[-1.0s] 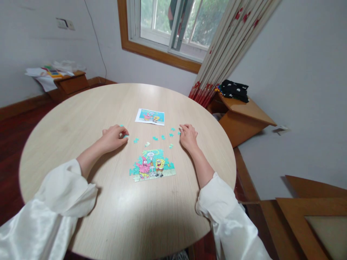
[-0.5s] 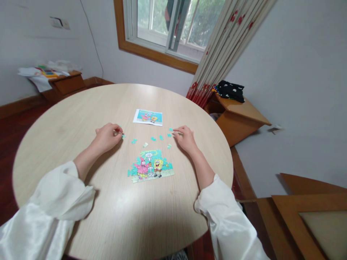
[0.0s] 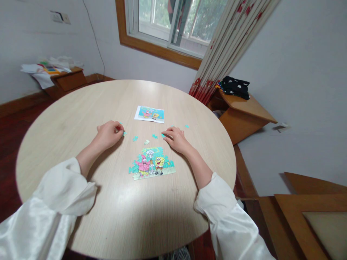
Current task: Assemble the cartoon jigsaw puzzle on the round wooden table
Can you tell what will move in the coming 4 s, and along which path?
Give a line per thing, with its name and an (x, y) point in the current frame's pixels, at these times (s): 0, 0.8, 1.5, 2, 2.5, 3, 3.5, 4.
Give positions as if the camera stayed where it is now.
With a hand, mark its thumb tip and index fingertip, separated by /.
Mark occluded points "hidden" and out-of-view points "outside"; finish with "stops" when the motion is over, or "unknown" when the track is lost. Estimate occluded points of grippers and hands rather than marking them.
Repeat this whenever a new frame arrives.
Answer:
left hand: (121, 132)/(123, 133) (121, 132)/(122, 133) (120, 131)/(122, 132) (121, 132)/(122, 133) (120, 132)/(122, 133) (120, 132)/(122, 132) (113, 125)/(118, 125) (136, 141)/(137, 138)
right hand: (164, 138)/(161, 134) (169, 132)/(165, 133) (168, 135)/(165, 136) (168, 136)/(165, 135) (161, 134)/(158, 133) (157, 137)/(153, 137) (152, 141)/(144, 142) (157, 136)/(149, 136)

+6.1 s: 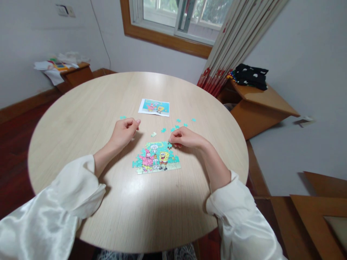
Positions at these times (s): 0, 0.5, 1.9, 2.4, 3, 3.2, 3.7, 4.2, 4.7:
turquoise puzzle piece: (170, 145) (153, 143) (140, 150) (140, 152) stops
left hand: (139, 121)/(136, 131) (147, 136)/(145, 135) (139, 150)/(140, 149) (140, 151)/(138, 152) (141, 137)/(136, 139) (133, 124)/(128, 130) (122, 119)/(123, 120) (125, 132)/(122, 131) (127, 129)/(127, 128)
right hand: (170, 143)/(175, 146) (146, 139)/(152, 138) (141, 151)/(141, 150) (135, 153)/(142, 150) (159, 130)/(160, 129) (172, 126)/(169, 127) (167, 129)/(162, 130) stops

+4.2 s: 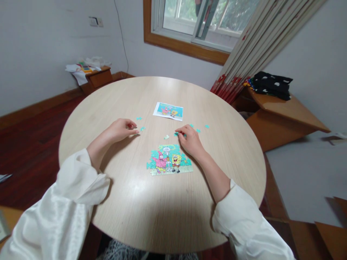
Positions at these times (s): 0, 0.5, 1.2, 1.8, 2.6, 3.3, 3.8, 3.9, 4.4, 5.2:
turquoise and yellow puzzle piece: (136, 134) (138, 135) (141, 136) (156, 148) (158, 147) (160, 141) (160, 144) (159, 143) (158, 143) (156, 146)
left hand: (140, 132)/(137, 130) (142, 130)/(141, 129) (141, 136)/(139, 135) (157, 146)/(155, 147) (156, 145)/(157, 148) (159, 143)/(157, 141) (160, 144)/(160, 141) (159, 143)/(161, 139) (157, 144)/(155, 144) (156, 146)/(152, 148)
right hand: (179, 133)/(174, 133) (178, 134)/(172, 134) (178, 134)/(173, 135) (168, 141)/(163, 142) (165, 147)/(162, 147) (159, 143)/(156, 138) (160, 142)/(155, 142) (160, 140)/(156, 141) (158, 143)/(157, 143) (159, 145)/(154, 146)

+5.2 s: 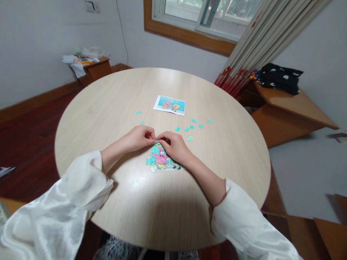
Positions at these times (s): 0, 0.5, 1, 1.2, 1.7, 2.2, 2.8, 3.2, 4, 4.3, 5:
turquoise and yellow puzzle piece: (157, 142) (157, 143) (157, 143) (158, 142) (156, 143) (157, 141) (158, 140) (146, 132) (141, 129) stops
green patterned puzzle piece: (190, 139) (190, 139) (190, 139) (190, 139) (190, 139) (190, 139) (190, 139) (190, 139) (191, 140) (192, 140) (180, 147)
left hand: (156, 141)/(152, 144) (156, 142)/(153, 145) (156, 141)/(153, 144) (155, 139)/(153, 143) (156, 144)/(156, 144) (154, 140)/(156, 142) (155, 140)/(156, 141) (142, 132)/(148, 133) (135, 120)/(140, 120) stops
right hand: (160, 140)/(155, 142) (160, 141)/(155, 143) (160, 142)/(156, 142) (162, 140)/(156, 141) (160, 144)/(156, 143) (161, 141)/(155, 142) (162, 140)/(156, 142) (196, 124)/(190, 122) (191, 142)/(188, 138) (191, 141)/(190, 141) (179, 149)/(177, 145)

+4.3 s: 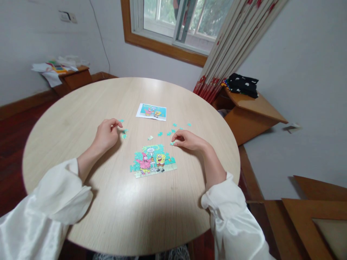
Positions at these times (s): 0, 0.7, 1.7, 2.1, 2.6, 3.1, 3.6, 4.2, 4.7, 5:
pale cream puzzle piece: (150, 137) (150, 137) (150, 137) (150, 137) (150, 135) (132, 164) (135, 176) stops
green patterned puzzle piece: (173, 143) (161, 150) (177, 143) (180, 143) (182, 143) (180, 143) stops
left hand: (116, 128)/(121, 128) (116, 128)/(122, 129) (114, 130)/(117, 131) (127, 139)/(129, 141) (147, 136)/(149, 137) (131, 164)/(133, 166) (136, 179)/(136, 176) (135, 178)/(137, 176) (136, 179)/(138, 176) (134, 177)/(138, 174)
right hand: (174, 144)/(173, 144) (162, 152)/(160, 149) (177, 144)/(179, 144) (181, 144)/(181, 141) (181, 143)/(181, 142) (181, 142)/(180, 142) (181, 143)/(180, 143) stops

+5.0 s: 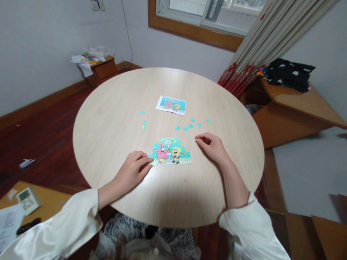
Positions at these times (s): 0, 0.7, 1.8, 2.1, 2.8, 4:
turquoise puzzle piece: (142, 112) (142, 112) (142, 112) (142, 113) (185, 137) (192, 145)
left hand: (151, 164)/(154, 162) (152, 180)/(158, 162) (138, 116)/(140, 115) (142, 113)/(143, 113) (180, 142)/(180, 137) (188, 179)/(188, 159)
right hand: (196, 140)/(195, 140) (200, 137)/(197, 138) (216, 124)/(213, 123) (216, 124)/(212, 124) (185, 138)/(180, 133) (190, 146)/(188, 144)

